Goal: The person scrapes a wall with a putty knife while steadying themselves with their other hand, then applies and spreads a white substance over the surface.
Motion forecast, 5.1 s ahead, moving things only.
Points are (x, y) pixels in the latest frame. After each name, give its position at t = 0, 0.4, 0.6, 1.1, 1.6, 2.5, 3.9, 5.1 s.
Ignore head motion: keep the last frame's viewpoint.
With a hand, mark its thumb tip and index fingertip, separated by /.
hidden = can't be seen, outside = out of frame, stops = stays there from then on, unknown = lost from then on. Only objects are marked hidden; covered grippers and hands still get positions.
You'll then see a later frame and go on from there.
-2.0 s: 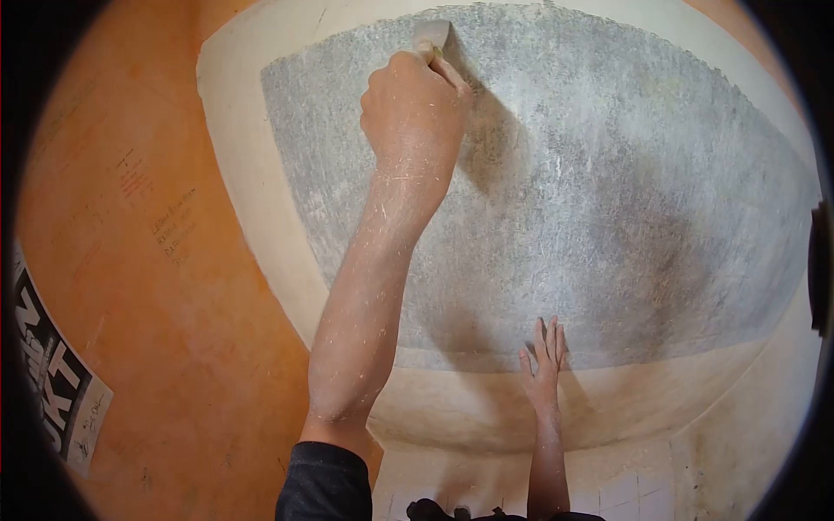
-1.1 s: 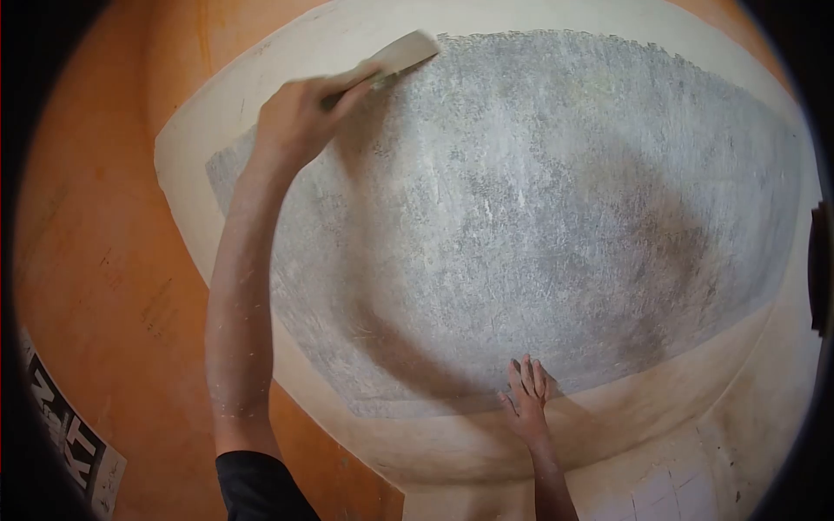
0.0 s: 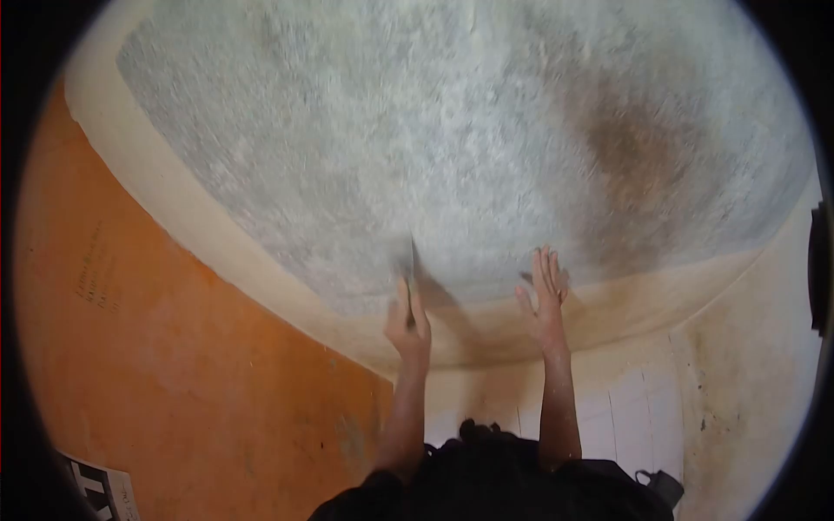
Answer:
putty knife with green handle: (407, 277) (411, 319) (406, 328) (439, 319) (461, 322) (484, 320) (480, 318) (571, 297)
left hand: (414, 296)/(399, 279) (418, 335)/(406, 316) (403, 344)/(395, 329) (431, 335)/(430, 324) (455, 336)/(452, 319) (476, 331)/(475, 313) (478, 330)/(477, 314) (566, 311)/(565, 293)
right hand: (518, 289)/(538, 253) (520, 297)/(535, 263) (522, 297)/(534, 266) (550, 282)/(563, 255) (588, 276)/(606, 253) unknown

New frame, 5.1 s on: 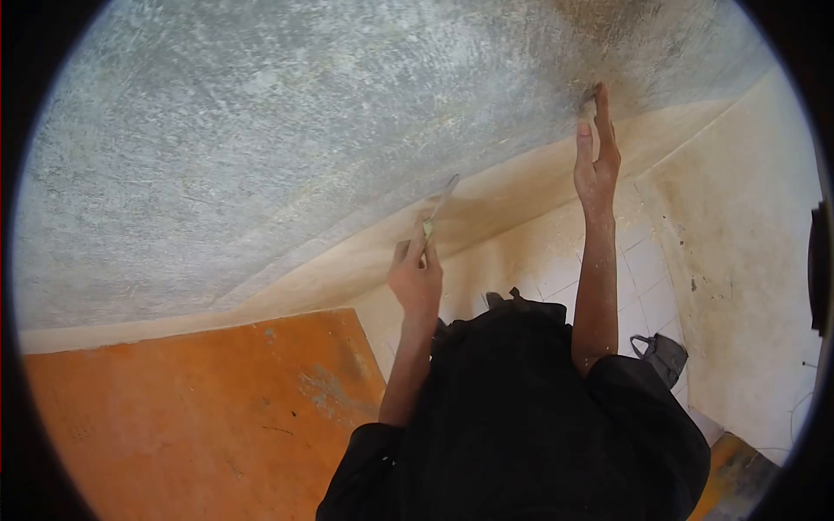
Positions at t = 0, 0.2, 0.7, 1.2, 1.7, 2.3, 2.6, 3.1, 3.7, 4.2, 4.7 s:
putty knife with green handle: (430, 220) (426, 222) (438, 214) (481, 197) (506, 199) (571, 162) (581, 159) (625, 146) (624, 148) (653, 136) (670, 128)
left hand: (428, 241)/(417, 218) (428, 245)/(416, 222) (434, 237)/(423, 216) (472, 223)/(461, 204) (513, 206)/(501, 199) (571, 179)/(564, 157) (584, 173)/(575, 152) (628, 161)/(616, 142) (624, 147)/(628, 168) (653, 135)/(656, 154) (662, 126)/(678, 145)

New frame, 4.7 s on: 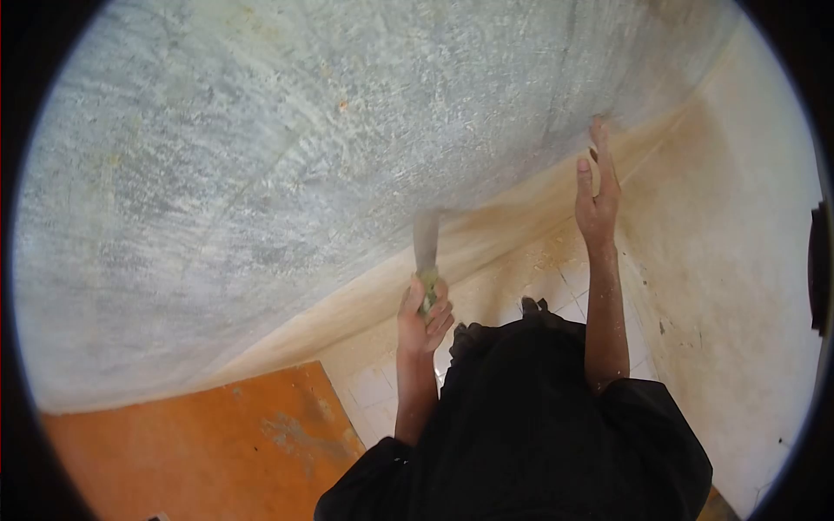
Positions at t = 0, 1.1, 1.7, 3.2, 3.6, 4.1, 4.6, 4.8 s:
putty knife with green handle: (426, 270) (404, 271) (438, 262) (450, 229) (457, 223) (452, 227) (457, 226) (465, 206)
left hand: (404, 275)/(437, 291) (381, 283)/(418, 300) (421, 266)/(456, 267) (430, 247)/(476, 248) (438, 242)/(482, 245) (433, 245)/(476, 246) (439, 242)/(479, 243) (445, 226)/(491, 229)

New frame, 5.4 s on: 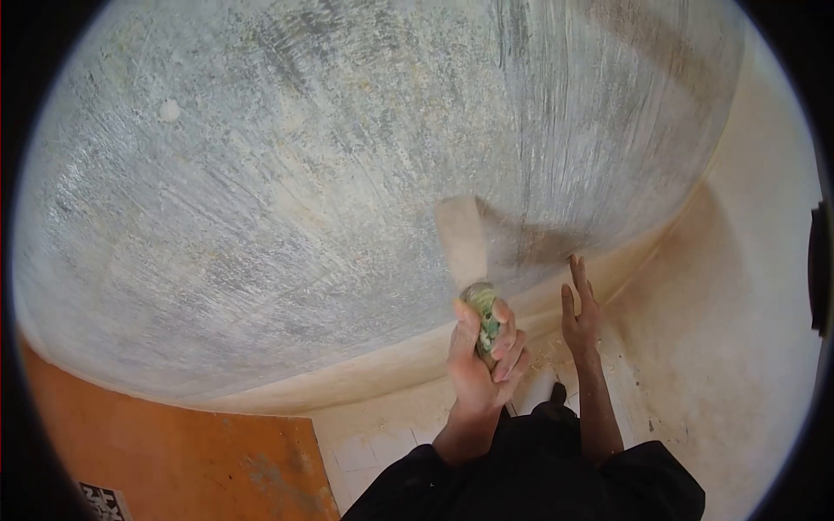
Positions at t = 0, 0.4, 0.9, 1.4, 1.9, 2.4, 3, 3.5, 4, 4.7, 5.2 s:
putty knife with green handle: (476, 284) (469, 302) (397, 309) (354, 322) (335, 314) (328, 336) (380, 302) (310, 260) (250, 234) (252, 248) (341, 250)
left hand: (446, 303)/(500, 311) (441, 317)/(490, 325) (374, 333)/(414, 354) (339, 339)/(371, 365) (321, 327)/(357, 351) (314, 346)/(358, 379) (339, 342)/(376, 317) (283, 363)/(249, 356) (287, 363)/(251, 357) (288, 366)/(253, 355) (288, 372)/(254, 357)
right hand: (567, 286)/(578, 257) (569, 286)/(578, 256) (564, 290)/(576, 261) (554, 288)/(572, 260) (554, 290)/(576, 262) (542, 302)/(561, 271) (388, 357)/(379, 317) (351, 332)/(296, 267) (298, 319)/(241, 241) (299, 324)/(242, 249) (362, 319)/(352, 243)

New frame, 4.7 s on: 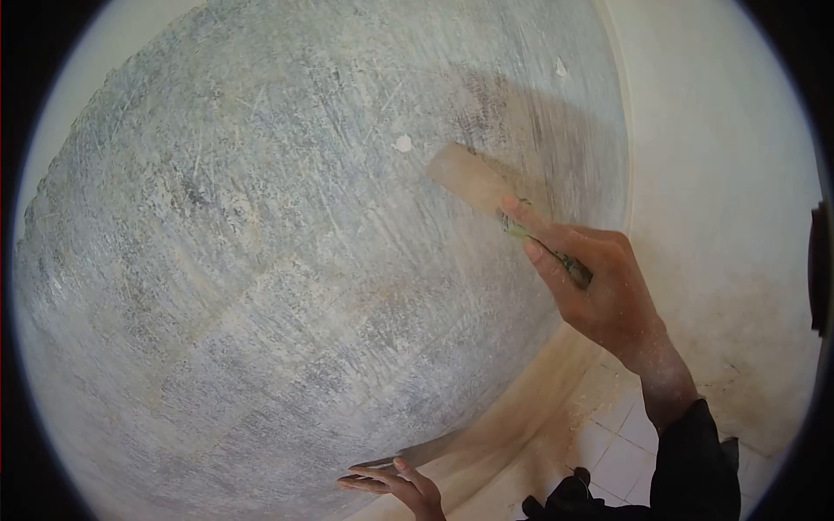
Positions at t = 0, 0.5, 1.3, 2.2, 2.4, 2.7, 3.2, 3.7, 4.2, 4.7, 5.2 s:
putty knife with green handle: (511, 214) (532, 224) (532, 192) (530, 203) (522, 189) (519, 192) (492, 206) (505, 237) (485, 290) (463, 294) (456, 300)
right hand: (536, 256)/(516, 207) (552, 255)/(535, 220) (555, 224)/(532, 185) (552, 233)/(526, 193) (550, 226)/(526, 184) (548, 227)/(520, 187) (527, 246)/(494, 206) (534, 270)/(505, 229) (507, 331)/(486, 291) (492, 337)/(458, 293) (492, 340)/(454, 295)

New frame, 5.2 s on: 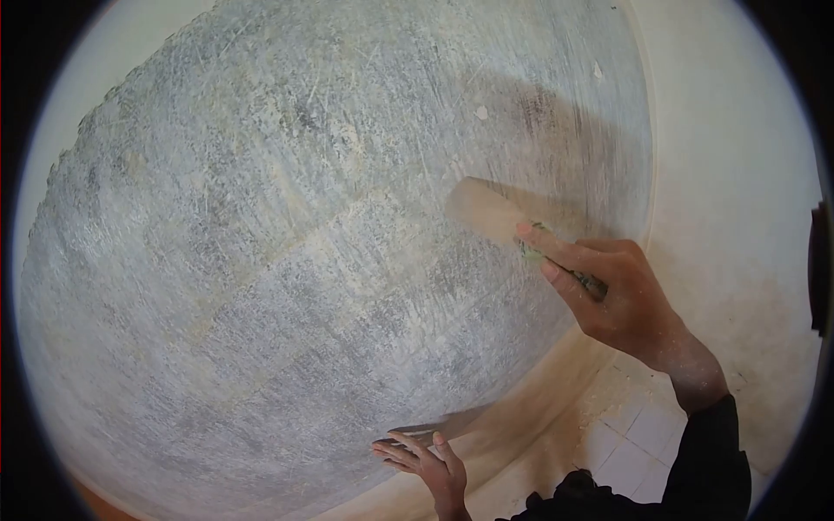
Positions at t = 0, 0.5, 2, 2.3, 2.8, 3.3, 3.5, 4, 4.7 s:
putty knife with green handle: (526, 238) (524, 237) (501, 246) (500, 242) (538, 340) (561, 347) (533, 351) (523, 349) (570, 356)
left hand: (438, 436)/(387, 433) (438, 423)/(383, 434) (442, 418)/(386, 433) (441, 419)/(385, 432) (432, 427)/(379, 433) (434, 429)/(383, 431) (434, 431)/(384, 432) (432, 433)/(386, 429) (424, 437)/(380, 434)
right hand: (554, 276)/(525, 233) (545, 271)/(522, 231) (530, 276)/(500, 228) (529, 277)/(500, 228) (541, 366)/(534, 333) (567, 371)/(562, 343) (545, 377)/(536, 351) (531, 375)/(523, 347) (574, 375)/(572, 355)

